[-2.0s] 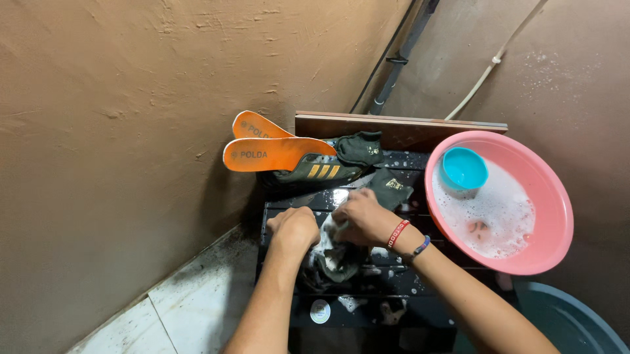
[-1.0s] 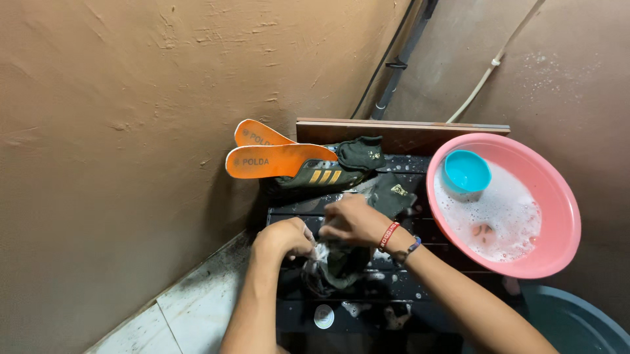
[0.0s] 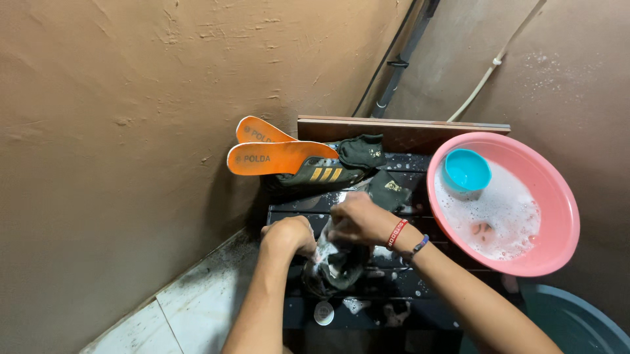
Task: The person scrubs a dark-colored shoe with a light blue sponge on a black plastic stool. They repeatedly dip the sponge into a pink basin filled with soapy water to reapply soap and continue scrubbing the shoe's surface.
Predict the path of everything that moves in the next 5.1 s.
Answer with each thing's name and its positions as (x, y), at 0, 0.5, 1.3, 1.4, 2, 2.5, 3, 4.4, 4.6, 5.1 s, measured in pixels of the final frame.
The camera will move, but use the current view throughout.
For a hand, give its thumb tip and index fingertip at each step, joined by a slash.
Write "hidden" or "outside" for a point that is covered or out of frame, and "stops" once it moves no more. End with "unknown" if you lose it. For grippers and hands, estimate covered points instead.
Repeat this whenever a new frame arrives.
dark green shoe with orange stripes: (345, 245) (342, 244) (342, 246) (344, 239) (347, 220) (345, 221) (346, 225) (348, 232) (348, 229) (346, 227)
light blue sponge: hidden (340, 234) (333, 231) (335, 244) (335, 260) (334, 249) (336, 269) (356, 286) (365, 273) (383, 246)
left hand: (311, 256)/(306, 243) (310, 258)/(304, 241) (307, 254)/(305, 242) (308, 254)/(304, 242) (308, 254)/(313, 248) (312, 248)/(316, 234) (317, 242)/(318, 231) (307, 240)/(318, 237) (317, 231)/(316, 221) (322, 225)/(321, 220)
right hand: (331, 238)/(339, 229) (331, 247)/(342, 239) (331, 239)/(335, 231) (325, 255)/(335, 244) (322, 270)/(331, 260) (325, 256)/(332, 248) (322, 284)/(336, 271) (341, 310)/(365, 307) (350, 293)/(365, 288) (368, 261)/(382, 258)

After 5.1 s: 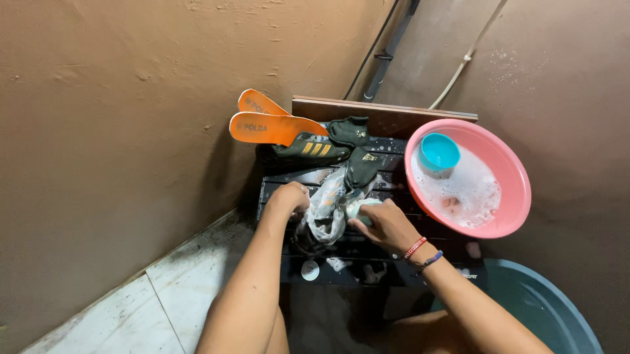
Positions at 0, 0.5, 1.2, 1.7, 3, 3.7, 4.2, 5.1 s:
light blue sponge: (365, 209) (338, 236) (336, 220) (336, 216) (357, 200) (360, 202) (353, 206) (353, 200)
left hand: (311, 199)/(310, 196) (314, 200)/(313, 200) (315, 206)/(313, 202) (310, 201)/(310, 204) (310, 201)/(308, 201) (308, 204)/(310, 203) (332, 216)/(327, 207) (332, 241)/(320, 208)
right hand: (352, 223)/(364, 221) (330, 244)/(340, 245) (326, 220)/(339, 227) (325, 217)/(337, 222) (349, 197)/(359, 205) (351, 200)/(364, 210) (345, 206)/(354, 209) (344, 200)/(354, 206)

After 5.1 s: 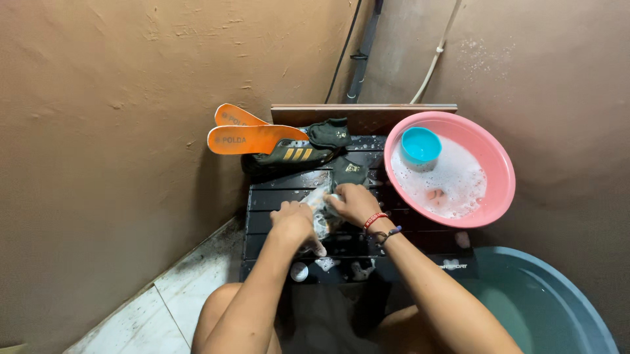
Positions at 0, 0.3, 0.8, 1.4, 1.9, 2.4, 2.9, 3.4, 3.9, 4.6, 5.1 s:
light blue sponge: (335, 200) (331, 213) (346, 204) (352, 208) (328, 219) (317, 226) (303, 249) (298, 244) (301, 236) (302, 244) (313, 220)
left hand: (316, 242)/(304, 211) (302, 232)/(301, 212) (307, 235)/(303, 208) (318, 223)/(316, 205) (307, 214)/(307, 199) (306, 211)/(305, 208) (301, 207)/(298, 212) (299, 202)/(296, 208) (300, 204)/(298, 210) (301, 204)/(301, 208) (303, 204)/(303, 208)
right hand: (326, 200)/(337, 206) (323, 212)/(334, 214) (343, 213)/(345, 207) (351, 214)/(358, 213) (328, 231)/(330, 223) (310, 242)/(320, 237) (299, 268)/(306, 260) (295, 262)/(304, 256) (296, 253)/(306, 244) (297, 263)/(305, 252) (308, 235)/(318, 225)

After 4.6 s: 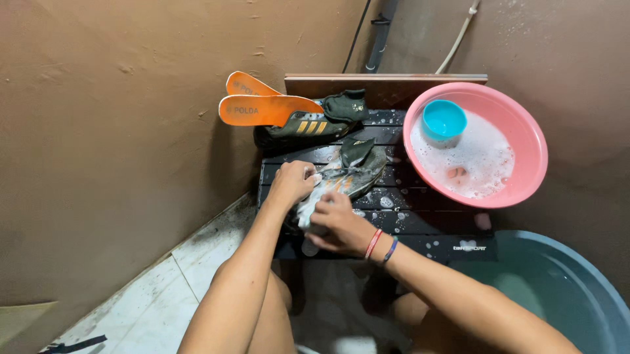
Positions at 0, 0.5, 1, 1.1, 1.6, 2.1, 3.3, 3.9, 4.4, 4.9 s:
light blue sponge: (313, 218) (325, 195) (352, 168) (340, 177) (330, 185) (355, 171) (369, 174) (328, 188) (358, 166) (330, 183)
right hand: (308, 237)/(316, 227) (320, 210)/(330, 201) (346, 173)/(357, 171) (335, 180)/(344, 177) (327, 188)/(336, 184) (350, 173)/(360, 171) (364, 180)/(374, 174) (324, 200)/(332, 192) (349, 174)/(362, 168) (324, 188)/(333, 182)

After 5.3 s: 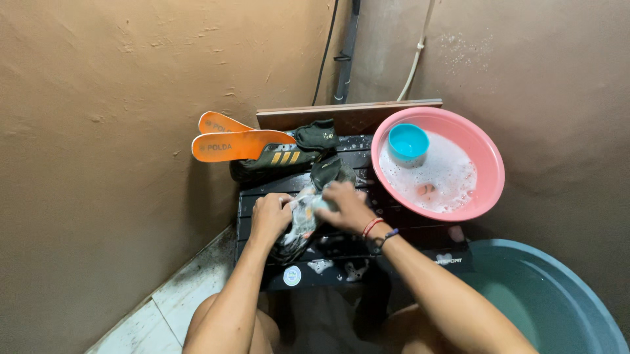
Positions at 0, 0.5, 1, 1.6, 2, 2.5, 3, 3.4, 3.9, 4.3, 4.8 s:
dark green shoe with orange stripes: (307, 211) (311, 210) (322, 203) (315, 213) (309, 210) (311, 207) (310, 211) (313, 213) (311, 211) (313, 208) (318, 207)
light blue sponge: (324, 204) (337, 198) (418, 184) (354, 181) (323, 198) (307, 214) (320, 205) (333, 192) (318, 205) (317, 214) (301, 233)
left hand: (290, 203)/(298, 201) (292, 205)/(297, 204) (313, 207)/(310, 196) (296, 199)/(302, 199) stops
right hand: (318, 212)/(326, 206) (330, 203)/(342, 198) (408, 181)/(417, 186) (353, 191)/(357, 180) (319, 205)/(328, 199) (299, 222)/(309, 218) (312, 209)/(320, 209) (324, 193)/(336, 194) (309, 211)/(324, 213) (308, 221)/(321, 220) (294, 237)/(309, 238)

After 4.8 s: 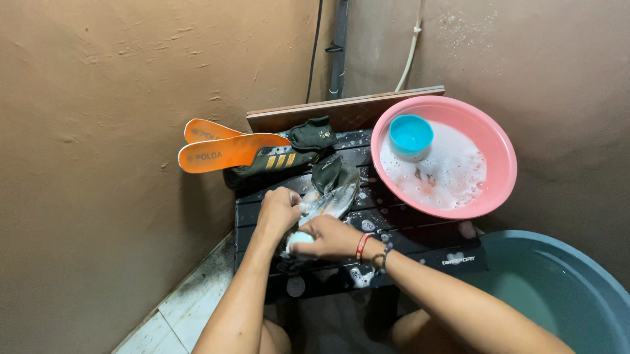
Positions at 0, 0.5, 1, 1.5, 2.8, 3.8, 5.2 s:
dark green shoe with orange stripes: (318, 210) (324, 212) (325, 215) (321, 219) (325, 226) (329, 226) (316, 219)
light blue sponge: (301, 241) (359, 176) (364, 177) (343, 186) (346, 175) (344, 173) (333, 197)
left hand: (296, 207)/(301, 208) (321, 204)/(314, 193) (332, 193)/(323, 202) (315, 196)/(315, 197) (324, 207)/(315, 210) (325, 210)/(321, 215) (338, 232)/(317, 209)
right hand: (294, 246)/(311, 246) (355, 174)/(364, 184) (364, 171)/(368, 183) (338, 185)/(347, 190) (339, 176)/(352, 182) (336, 174)/(353, 183) (321, 203)/(341, 203)

